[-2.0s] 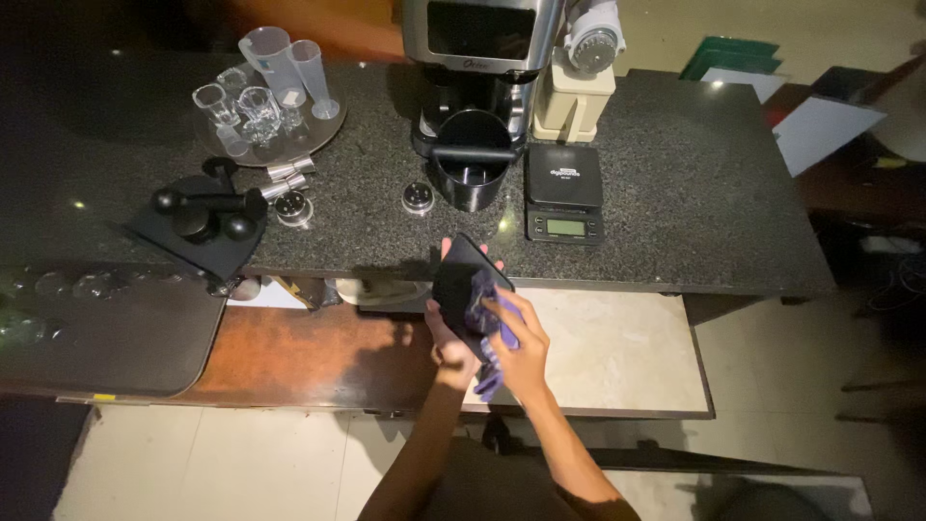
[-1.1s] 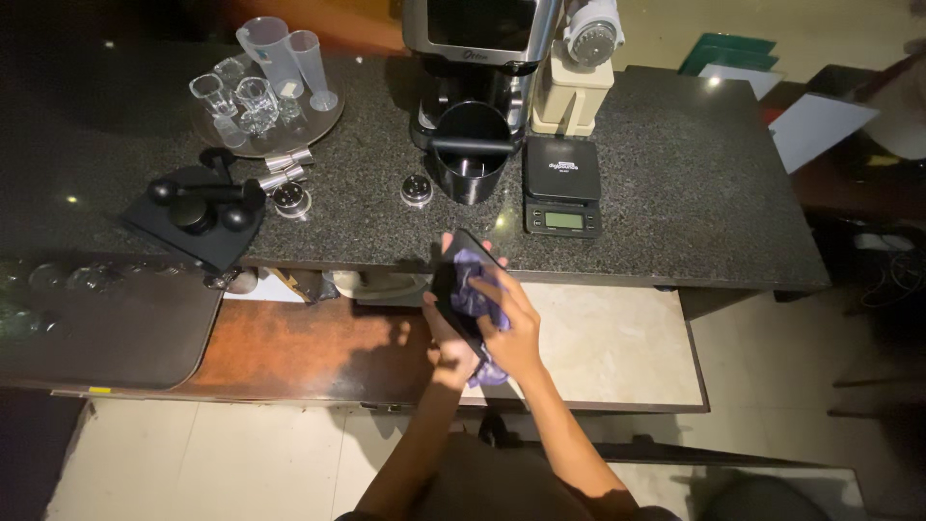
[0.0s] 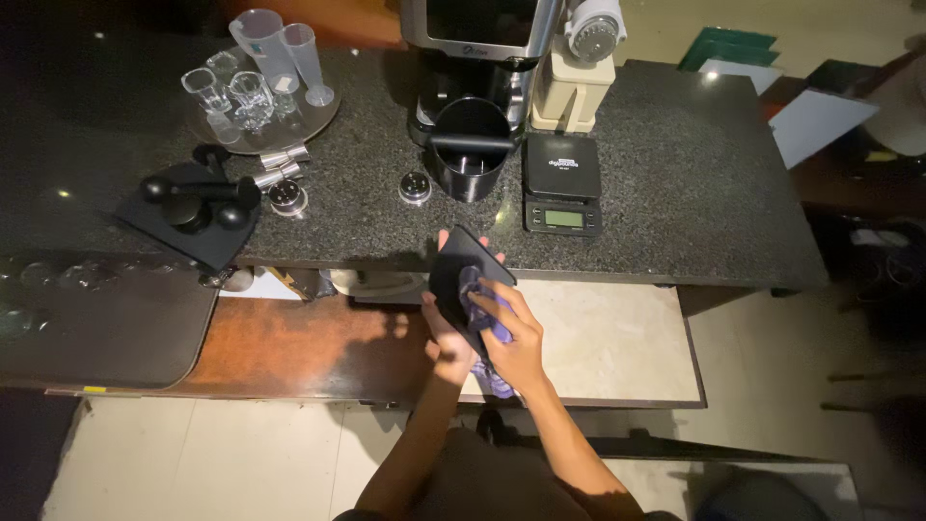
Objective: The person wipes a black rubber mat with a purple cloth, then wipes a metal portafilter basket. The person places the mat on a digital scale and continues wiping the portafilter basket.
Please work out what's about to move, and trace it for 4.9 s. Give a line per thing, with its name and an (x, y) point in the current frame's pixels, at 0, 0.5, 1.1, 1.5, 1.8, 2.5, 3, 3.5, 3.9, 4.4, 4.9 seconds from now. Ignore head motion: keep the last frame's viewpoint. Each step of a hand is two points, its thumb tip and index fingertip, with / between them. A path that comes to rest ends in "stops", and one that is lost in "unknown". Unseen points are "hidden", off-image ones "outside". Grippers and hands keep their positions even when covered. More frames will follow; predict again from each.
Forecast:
black ribbed rubber mat: (463, 285) (469, 292) (451, 266) (468, 283) (476, 265) (462, 253) (470, 253) (473, 252) (477, 273) (475, 252) (467, 289)
purple checked cloth: (488, 318) (499, 291) (500, 365) (504, 364) (519, 346) (548, 299) (546, 290) (463, 302) (499, 264) (478, 301) (492, 270)
left hand: (421, 298)/(444, 235) (428, 300)/(458, 239) (417, 280)/(423, 219) (461, 258)/(428, 225) (465, 264)/(417, 223) (421, 257)/(448, 248) (430, 259)/(460, 250) (434, 272)/(472, 256) (451, 274)/(477, 247) (445, 280)/(463, 259) (454, 266)/(478, 248)
right hand: (484, 321)/(476, 294) (500, 293)/(491, 261) (494, 349)/(487, 315) (492, 335)/(497, 300) (525, 303)/(528, 283) (577, 246)/(585, 230) (570, 246)/(590, 222) (449, 318)/(449, 280) (499, 259)/(489, 225) (448, 307)/(452, 276) (481, 267)/(478, 243)

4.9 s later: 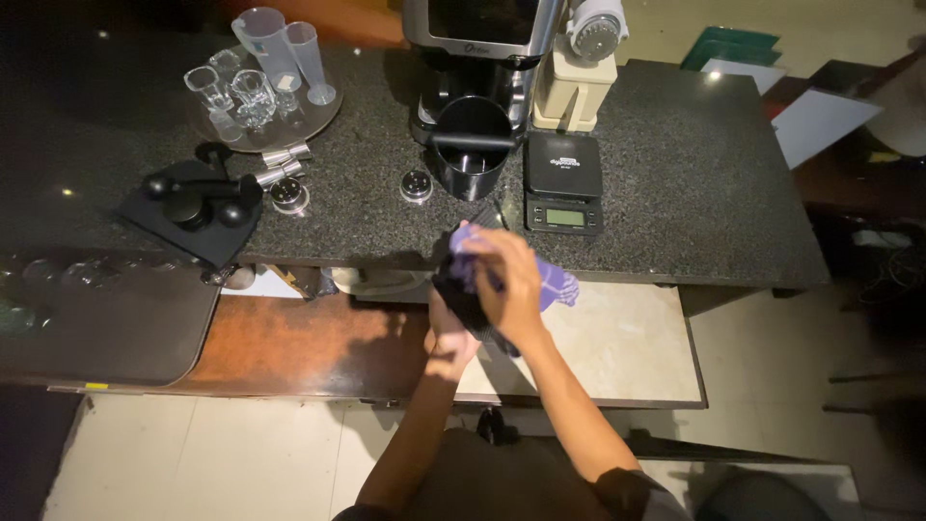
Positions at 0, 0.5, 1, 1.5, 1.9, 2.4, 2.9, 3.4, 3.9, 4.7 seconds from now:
black ribbed rubber mat: (466, 287) (481, 249) (475, 276) (475, 282) (475, 281) (478, 287) (485, 289) (485, 292) (478, 285) (490, 254)
purple checked cloth: (492, 268) (475, 285) (516, 256) (569, 272) (565, 271) (575, 275) (582, 274) (584, 279) (566, 283) (541, 286)
left hand: (453, 263)/(478, 245) (444, 265)/(472, 245) (441, 264)/(475, 251) (443, 265)/(475, 249) (444, 270)/(475, 256) (442, 267)/(479, 252) (449, 281)/(481, 269) (457, 281)/(483, 269) (440, 258)/(486, 250) (438, 255)/(490, 238)
right hand: (481, 264)/(478, 241) (447, 301)/(456, 269) (491, 247)/(494, 217) (497, 255)/(489, 234) (488, 264)/(479, 245) (500, 259)/(490, 243) (519, 243)/(513, 229) (521, 243)/(517, 229) (491, 260)/(490, 241) (467, 288)/(463, 270)

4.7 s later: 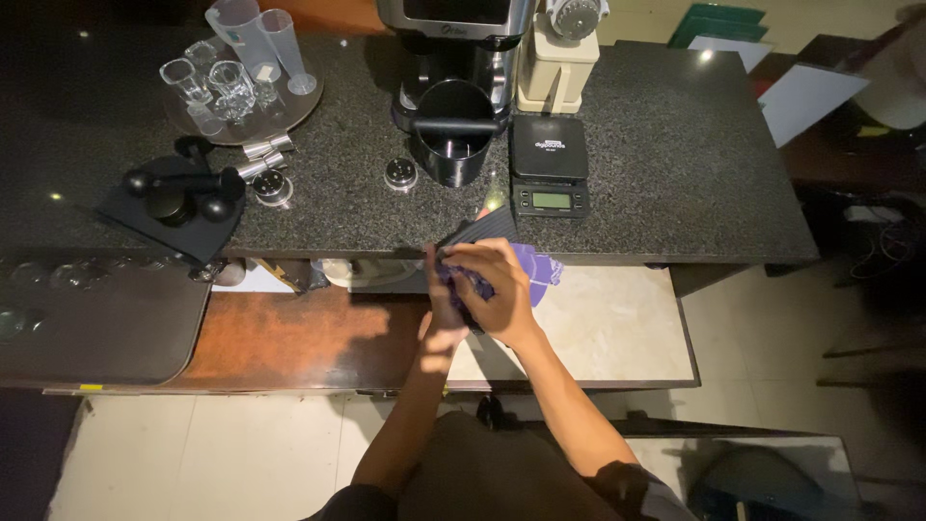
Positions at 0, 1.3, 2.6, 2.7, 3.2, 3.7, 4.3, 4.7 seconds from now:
black ribbed rubber mat: (480, 243) (476, 272) (478, 242) (478, 242) (475, 246) (470, 269) stops
purple checked cloth: (531, 272) (574, 271) (523, 273) (523, 273) (529, 275) (558, 272) (571, 268) (567, 270)
left hand: (427, 247)/(480, 227) (438, 255)/(481, 241) (428, 243)/(481, 222) (425, 244)/(477, 219) (429, 242)/(478, 216) (437, 244)/(481, 218) (453, 255)/(479, 222) (447, 254)/(478, 218)
right hand: (457, 278)/(451, 260) (510, 235)/(509, 220) (462, 285)/(451, 269) (460, 287)/(447, 272) (468, 277)/(459, 263) (491, 248)/(487, 236) (509, 234)/(505, 223) (507, 234)/(505, 221)

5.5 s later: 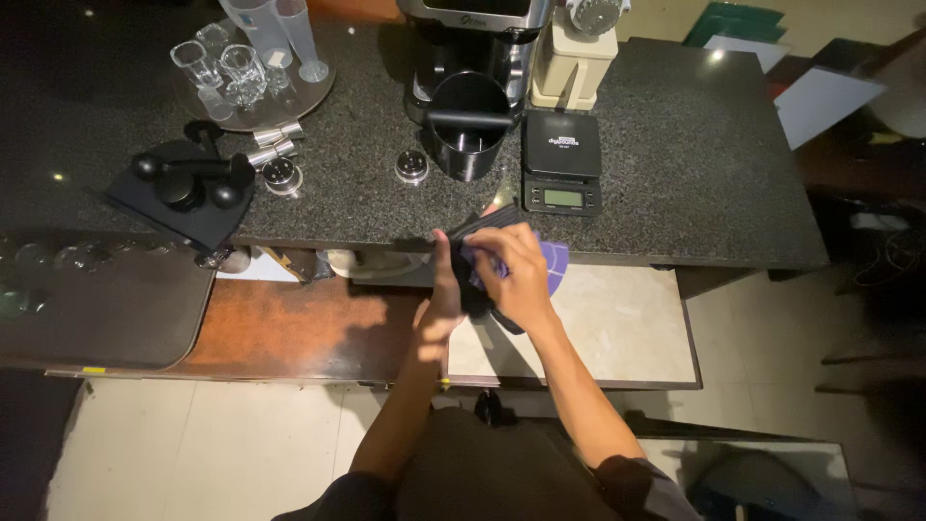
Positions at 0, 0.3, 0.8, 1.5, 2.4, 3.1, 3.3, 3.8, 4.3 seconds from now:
black ribbed rubber mat: (472, 258) (480, 242) (477, 233) (470, 258) (480, 263) (467, 254) (464, 251) (469, 235) (470, 239)
purple checked cloth: (548, 263) (535, 268) (529, 264) (554, 261) (531, 263) (551, 262) (546, 263) (525, 268) (537, 264)
left hand: (435, 233)/(489, 211) (432, 234)/(496, 216) (419, 225)/(483, 198) (440, 231)/(483, 202) (440, 232)/(494, 207) (428, 226)/(483, 202) (430, 226)/(480, 202) (421, 221)/(472, 194) (425, 222)/(475, 195)
right hand: (478, 255)/(473, 242) (467, 264)/(464, 248) (467, 269)/(461, 252) (489, 253)/(483, 240) (519, 238)/(518, 224) (482, 253)/(475, 242) (475, 258)/(469, 246) (463, 275)/(454, 262) (472, 258)/(467, 247)

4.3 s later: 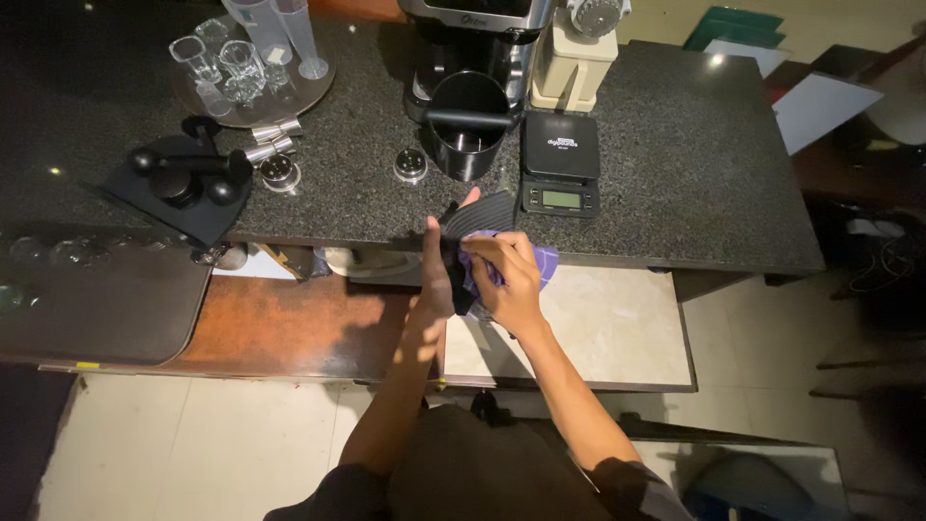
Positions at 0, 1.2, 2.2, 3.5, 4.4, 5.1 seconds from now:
black ribbed rubber mat: (470, 237) (468, 256) (469, 232) (463, 252) (473, 245) (467, 233)
purple checked cloth: (537, 263) (513, 267) (521, 274) (497, 269) (506, 259) (495, 254)
left hand: (425, 220)/(475, 194) (435, 228)/(475, 195) (426, 215)/(467, 189) (444, 231)/(466, 198) (448, 220)/(481, 195) (438, 210)/(474, 184)
right hand: (472, 256)/(467, 245) (506, 232)/(503, 220) (463, 264)/(458, 251) (487, 242)/(483, 231) (499, 227)/(503, 220) (478, 242)/(476, 231)

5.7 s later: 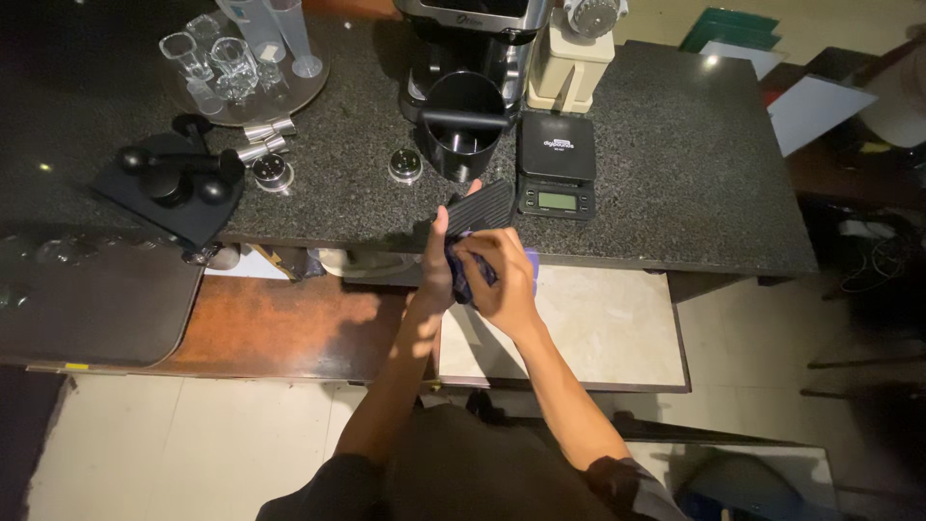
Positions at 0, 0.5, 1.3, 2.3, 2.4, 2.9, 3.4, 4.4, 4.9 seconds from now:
black ribbed rubber mat: (477, 224) (465, 237) (472, 243) (468, 237) (467, 237) (467, 232) (468, 222) stops
purple checked cloth: (485, 271) (497, 261) (512, 260) (511, 257) (509, 260) (508, 262) (500, 257) (492, 271) (488, 274)
right hand: (462, 256)/(464, 244) (480, 242)/(480, 232) (506, 221)/(506, 213) (500, 222)/(504, 211) (497, 224)/(499, 214) (492, 226)/(492, 217) (479, 238)/(479, 225) (472, 248)/(470, 241) (468, 257)/(465, 246)

